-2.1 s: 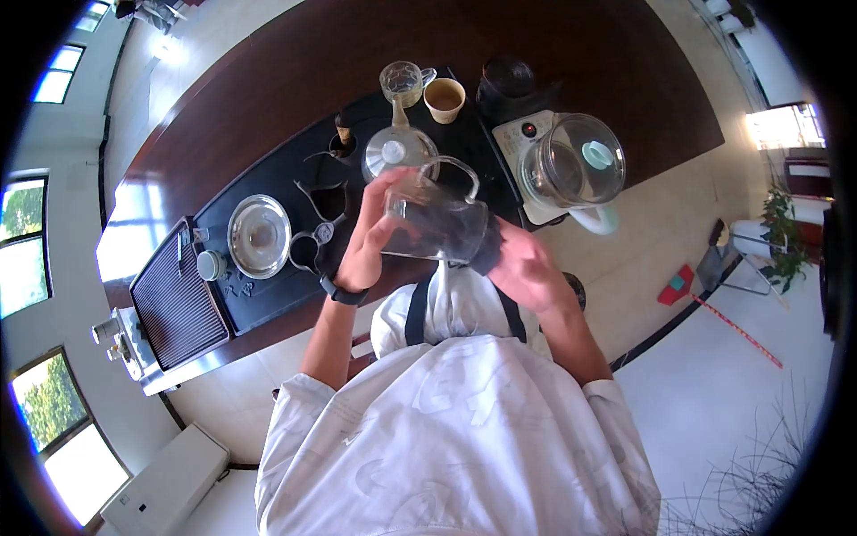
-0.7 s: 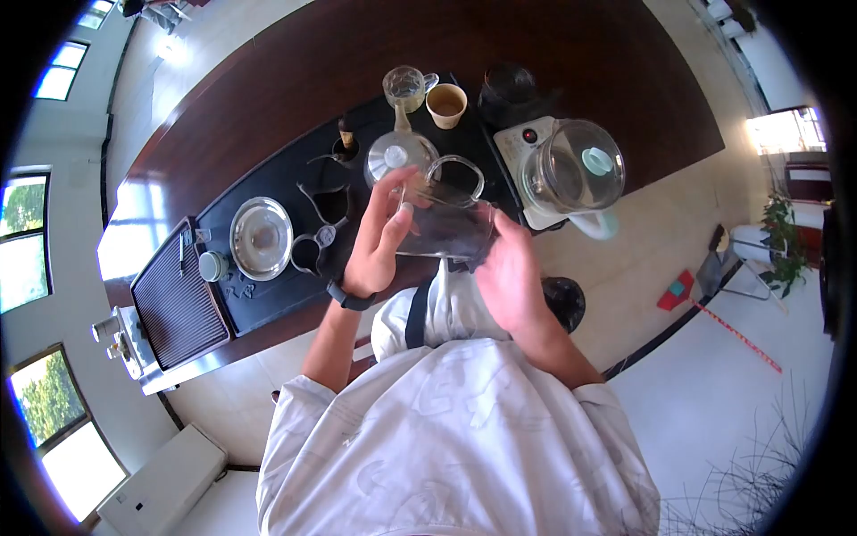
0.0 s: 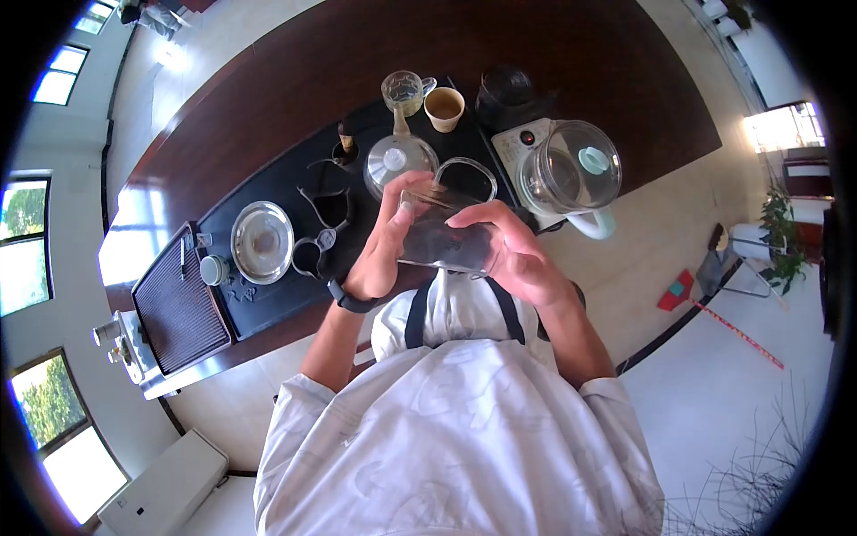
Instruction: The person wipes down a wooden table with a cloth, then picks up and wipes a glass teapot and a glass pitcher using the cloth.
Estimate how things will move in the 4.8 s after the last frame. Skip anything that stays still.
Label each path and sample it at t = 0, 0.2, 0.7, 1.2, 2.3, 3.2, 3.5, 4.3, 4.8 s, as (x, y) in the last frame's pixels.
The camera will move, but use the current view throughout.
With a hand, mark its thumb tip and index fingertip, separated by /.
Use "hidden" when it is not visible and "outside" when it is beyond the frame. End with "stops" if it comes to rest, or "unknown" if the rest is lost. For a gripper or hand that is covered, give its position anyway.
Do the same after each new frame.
clear glass pitcher: (446, 232) (448, 235) (456, 240) (457, 238) (457, 265) (447, 245) (444, 236) (444, 262) (447, 290)
dark gray cloth: (439, 239) (447, 236) (455, 244) (486, 246) (463, 266) (516, 252) (504, 266) (480, 276) (448, 320)
left hand: (401, 209)/(427, 176) (397, 206)/(426, 177) (404, 218)/(432, 186) (412, 228)/(423, 191) (444, 308)/(433, 215) (441, 292)/(402, 191) (441, 280)/(400, 190) (438, 298)/(423, 213) (435, 332)/(452, 235)
right hand: (517, 261)/(451, 213) (551, 218)/(473, 197) (467, 277)/(475, 203) (553, 222)/(515, 196) (562, 224)/(474, 200) (532, 265)/(540, 231) (519, 248)/(509, 240) (545, 272)/(478, 246) (548, 349)/(440, 276)

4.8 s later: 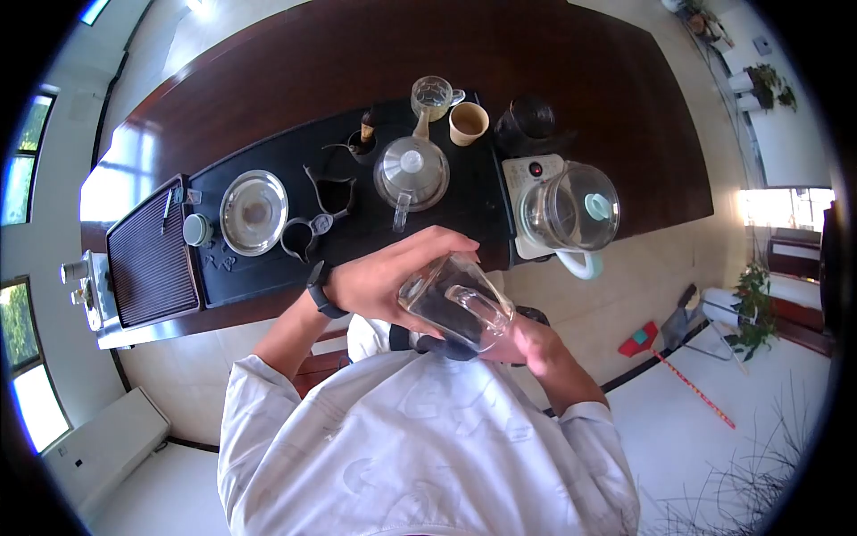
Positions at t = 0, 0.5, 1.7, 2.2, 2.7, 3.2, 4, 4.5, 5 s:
clear glass pitcher: (457, 301) (459, 308) (434, 258) (388, 262) (397, 248) (413, 231) (430, 226) (432, 243) (451, 252)
dark gray cloth: (451, 330) (455, 341) (477, 267) (481, 252) (485, 221) (456, 248) (447, 236) (430, 245) (446, 258)
left hand: (434, 339)/(474, 251) (435, 344)/(488, 253) (406, 239)/(430, 210) (354, 227)/(414, 198) (353, 220)/(413, 193) (363, 198)/(416, 190) (389, 205)/(428, 204) (394, 209)/(424, 203) (422, 216)/(442, 203)
right hand: (542, 371)/(447, 286) (535, 382)/(454, 290) (435, 323)/(439, 277) (503, 248)/(514, 233) (477, 251)/(475, 234) (469, 293)/(467, 236) (466, 248)/(477, 225) (472, 265)/(450, 252) (479, 285)/(453, 259)

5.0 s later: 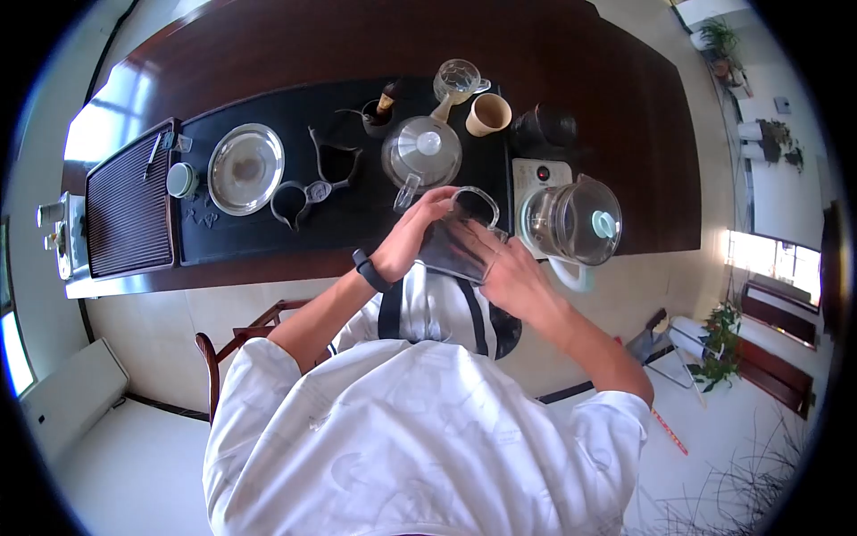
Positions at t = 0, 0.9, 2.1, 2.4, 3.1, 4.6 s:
clear glass pitcher: (461, 245) (484, 274) (470, 278) (461, 270) (460, 269) (476, 216)
dark gray cloth: (453, 251) (479, 288) (466, 296) (452, 285) (462, 286) hidden
left hand: (439, 204)/(458, 193) (487, 297)/(495, 208) (464, 296)/(484, 226) (456, 279)/(463, 216) (444, 264)/(468, 216) (441, 237)/(436, 205)
right hand: (482, 283)/(460, 252) (456, 330)/(457, 296) (463, 331)/(456, 271) (430, 321)/(456, 255) (444, 319)/(459, 283) (529, 210)/(487, 196)

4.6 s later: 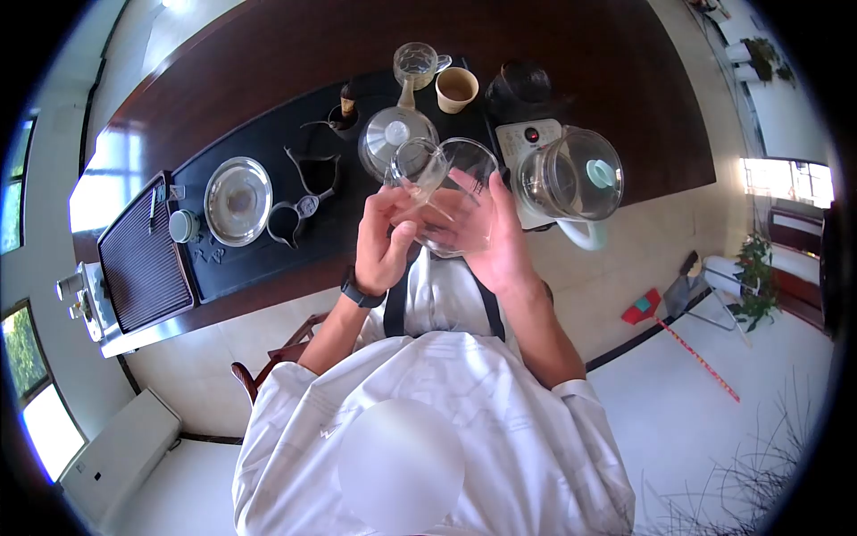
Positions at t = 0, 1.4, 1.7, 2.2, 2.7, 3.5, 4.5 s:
clear glass pitcher: (445, 196) (413, 181) (415, 189) (409, 174) (391, 206) (413, 170) (412, 144)
dark gray cloth: hidden (429, 179) (436, 188) (415, 207) (464, 227) (468, 213) (411, 204)
left hand: (412, 226)/(403, 194) (401, 189)/(391, 180) (394, 194)/(396, 185) (377, 188)/(381, 170) (348, 222)/(376, 175) (363, 185)/(358, 140) (370, 169)/(401, 146)
right hand: (499, 175)/(454, 172) (428, 210)/(436, 187) (428, 192)/(437, 172) (413, 234)/(408, 212) (472, 208)/(479, 197) (473, 184)/(477, 169) (420, 219)/(417, 195)

